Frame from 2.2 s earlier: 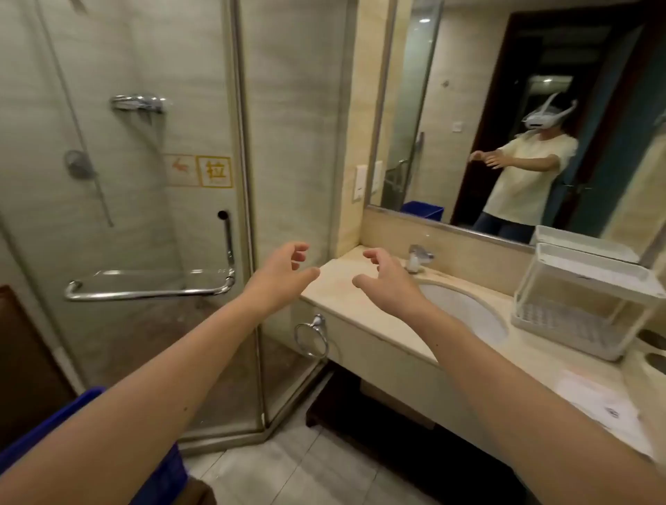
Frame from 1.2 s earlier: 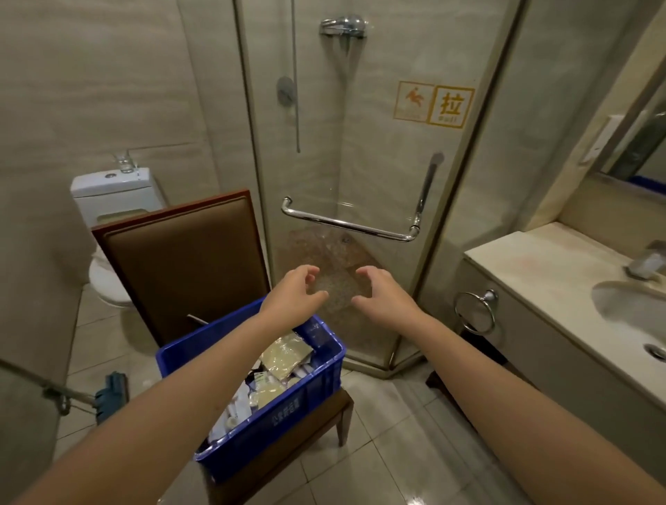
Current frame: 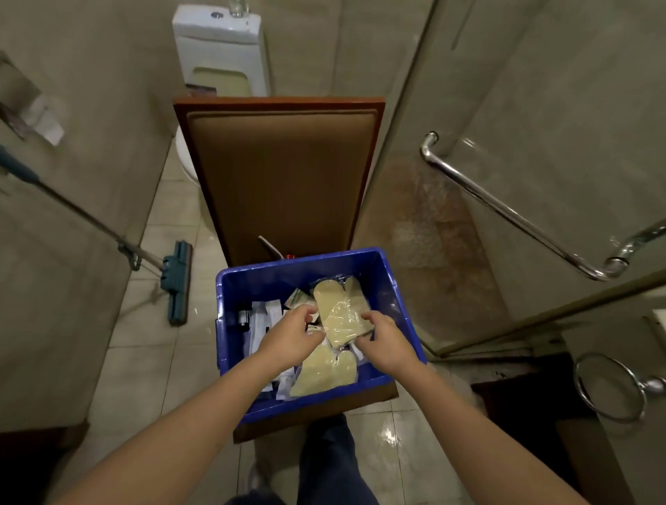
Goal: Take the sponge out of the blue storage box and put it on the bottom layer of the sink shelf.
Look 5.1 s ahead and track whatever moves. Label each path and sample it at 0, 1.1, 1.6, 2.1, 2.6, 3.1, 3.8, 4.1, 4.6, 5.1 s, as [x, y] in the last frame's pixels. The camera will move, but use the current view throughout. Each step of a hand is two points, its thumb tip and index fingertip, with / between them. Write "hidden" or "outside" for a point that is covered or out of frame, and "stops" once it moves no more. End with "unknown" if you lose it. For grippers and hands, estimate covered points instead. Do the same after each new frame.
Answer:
yellow sponge mitt in clear wrap: [325, 371] [327, 364] [323, 356] [341, 311] [328, 310] [328, 317] [325, 318] [325, 306] [366, 328] [489, 425]
yellow sponge mitt in clear wrap: [342, 309] [342, 309] [342, 309] [342, 309] [352, 312] [353, 330] [354, 328] [364, 330] [408, 343] [504, 426]
left hand: [324, 328]/[316, 304] [313, 374]/[300, 364] [304, 350]/[286, 339] [318, 319]/[307, 301] [308, 317]/[306, 316] [306, 319]/[301, 316] [296, 315]/[295, 314] [292, 301]/[295, 297] [334, 295]/[338, 294] [445, 353]/[447, 358]
right hand: [359, 339]/[362, 311] [343, 373]/[343, 362] [344, 342]/[340, 340] [363, 309]/[362, 296] [353, 296]/[360, 284] [356, 297]/[359, 287] [362, 291]/[361, 295] [373, 305]/[378, 305] [428, 331]/[424, 335] [569, 450]/[570, 459]

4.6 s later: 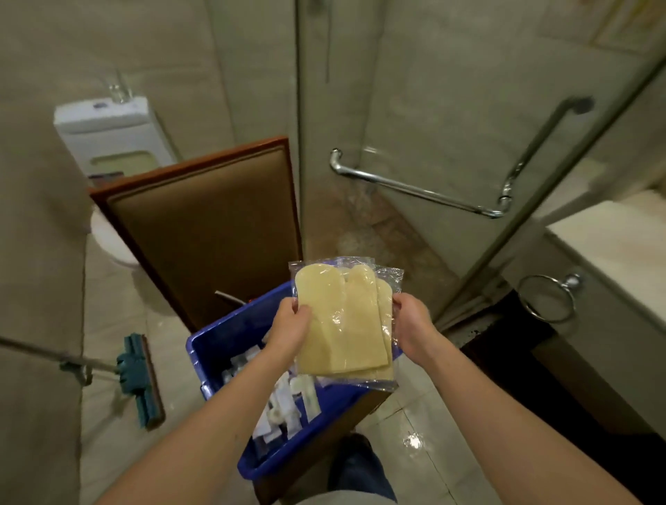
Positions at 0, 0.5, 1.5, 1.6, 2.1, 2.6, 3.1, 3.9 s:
yellow sponge mitt in clear wrap: [340, 319] [449, 340] outside outside outside outside outside outside
yellow sponge mitt in clear wrap: [384, 327] [508, 368] hidden hidden hidden hidden hidden hidden
left hand: [305, 306]/[308, 306] [409, 311]/[414, 316] outside outside outside outside outside outside
right hand: [391, 302]/[389, 305] [521, 339]/[521, 342] outside outside outside outside outside outside

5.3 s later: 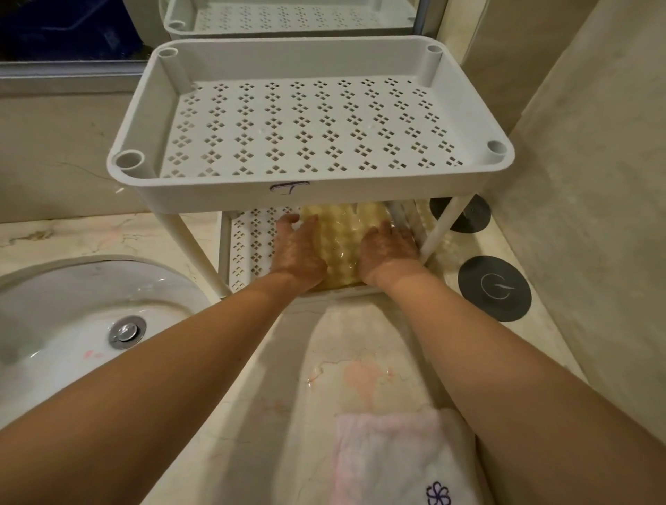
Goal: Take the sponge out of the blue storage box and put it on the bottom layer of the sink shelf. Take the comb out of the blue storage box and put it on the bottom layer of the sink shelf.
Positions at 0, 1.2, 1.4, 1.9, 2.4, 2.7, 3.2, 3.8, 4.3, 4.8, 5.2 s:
left hand: [319, 258]/[312, 215] outside/[61, 444] outside outside unknown
right hand: [369, 253]/[379, 231] outside/[221, 429] outside outside unknown

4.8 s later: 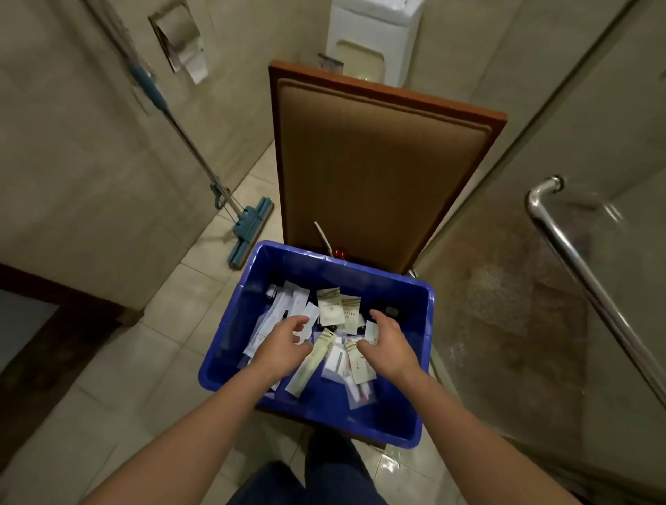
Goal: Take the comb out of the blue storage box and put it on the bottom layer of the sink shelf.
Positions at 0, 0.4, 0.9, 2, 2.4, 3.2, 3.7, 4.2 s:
pair of square cream striped packets: [339, 310] [339, 310] [339, 307] [341, 318] [380, 349] outside outside hidden
left hand: [310, 341]/[306, 316] [327, 316]/[322, 299] [335, 306]/[319, 288] [332, 312]/[324, 297] [364, 336]/[366, 313] outside outside unknown
right hand: [360, 338]/[369, 306] [358, 321]/[366, 301] [348, 310]/[359, 296] [362, 320]/[360, 314] [394, 365]/[401, 346] outside outside unknown

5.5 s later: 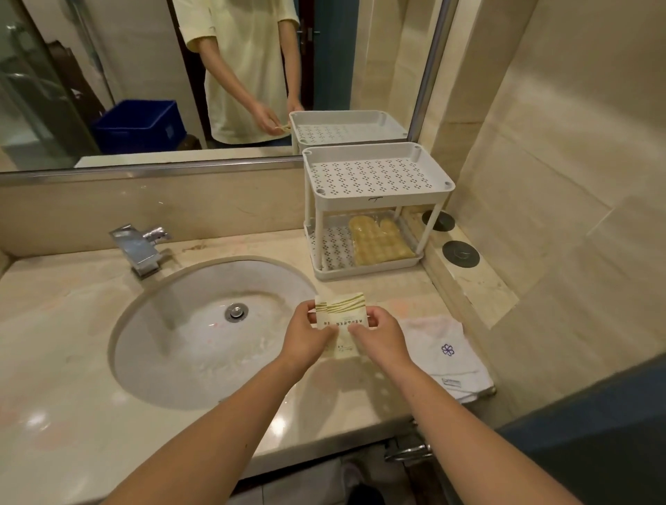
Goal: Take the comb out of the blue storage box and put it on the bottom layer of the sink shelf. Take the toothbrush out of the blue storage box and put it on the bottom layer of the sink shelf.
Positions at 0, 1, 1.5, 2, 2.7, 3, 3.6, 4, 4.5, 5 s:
pair of square cream striped packets: [340, 323] [340, 238] [334, 235] [332, 241] [332, 241] [332, 241] [332, 241] hidden hidden hidden
left hand: [332, 327]/[322, 305] [339, 244]/[326, 225] [325, 233]/[322, 226] [337, 245]/[327, 227] [305, 296]/[301, 278] [247, 337]/[240, 316] outside outside unknown
right hand: [352, 325]/[352, 315] [356, 239]/[354, 226] [338, 230]/[333, 232] [347, 233]/[341, 229] [330, 279]/[320, 265] [277, 302]/[263, 286] [148, 449]/[120, 431] outside unknown

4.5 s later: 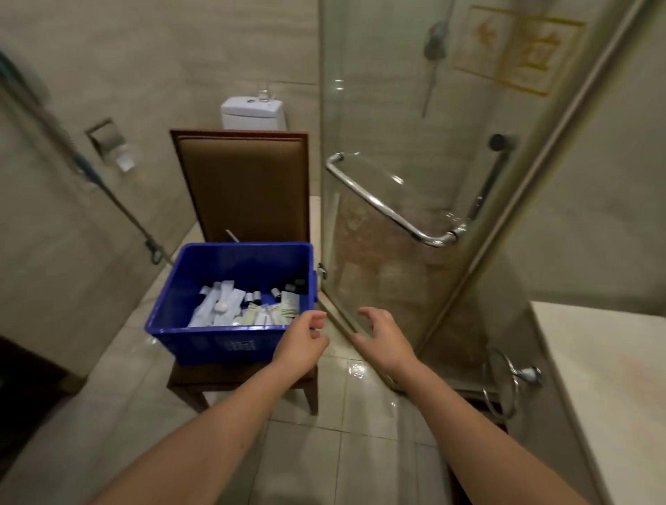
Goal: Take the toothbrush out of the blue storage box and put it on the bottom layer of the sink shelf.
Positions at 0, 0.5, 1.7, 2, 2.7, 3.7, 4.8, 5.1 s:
pair of narrow cream striped packets: [285, 308] [285, 308] [285, 308] [285, 308] [284, 307] [283, 307] [282, 242] [292, 235]
left hand: [326, 335]/[326, 313] [257, 298]/[254, 282] [242, 286]/[246, 279] [251, 302]/[254, 296] [271, 310]/[269, 306] [275, 306]/[271, 307] [275, 240]/[269, 234] [280, 234]/[287, 231]
right hand: [353, 334]/[358, 307] [288, 288]/[287, 267] [267, 284]/[278, 275] [276, 289]/[287, 282] [282, 299]/[294, 296] [290, 300]/[293, 298] [288, 238]/[284, 233] [304, 235]/[305, 227]

